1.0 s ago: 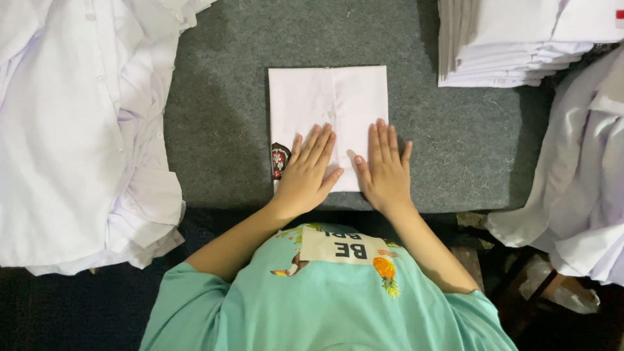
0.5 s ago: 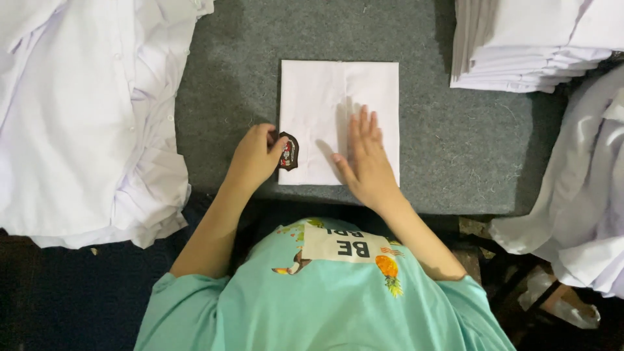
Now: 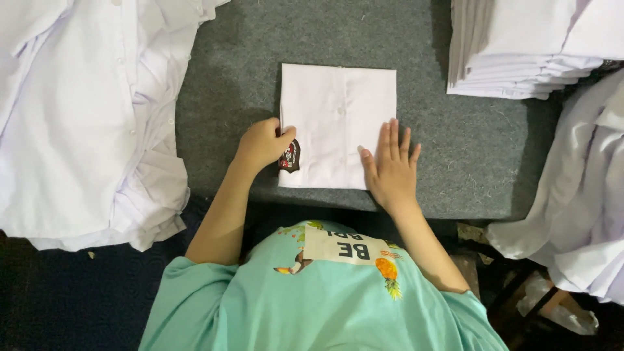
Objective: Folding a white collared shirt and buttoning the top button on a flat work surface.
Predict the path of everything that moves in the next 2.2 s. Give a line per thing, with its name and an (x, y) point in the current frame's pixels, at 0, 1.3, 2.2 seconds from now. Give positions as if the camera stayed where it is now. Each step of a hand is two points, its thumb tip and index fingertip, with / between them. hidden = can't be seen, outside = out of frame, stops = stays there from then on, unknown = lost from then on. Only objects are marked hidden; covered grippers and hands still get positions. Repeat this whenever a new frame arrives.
folded white collared shirt: (338, 127) (326, 136) (345, 138)
left hand: (297, 134)/(281, 142) (286, 127)/(270, 106) (292, 106)/(290, 103)
right hand: (361, 151)/(385, 127) (374, 154)/(385, 135) (394, 113)/(400, 114)

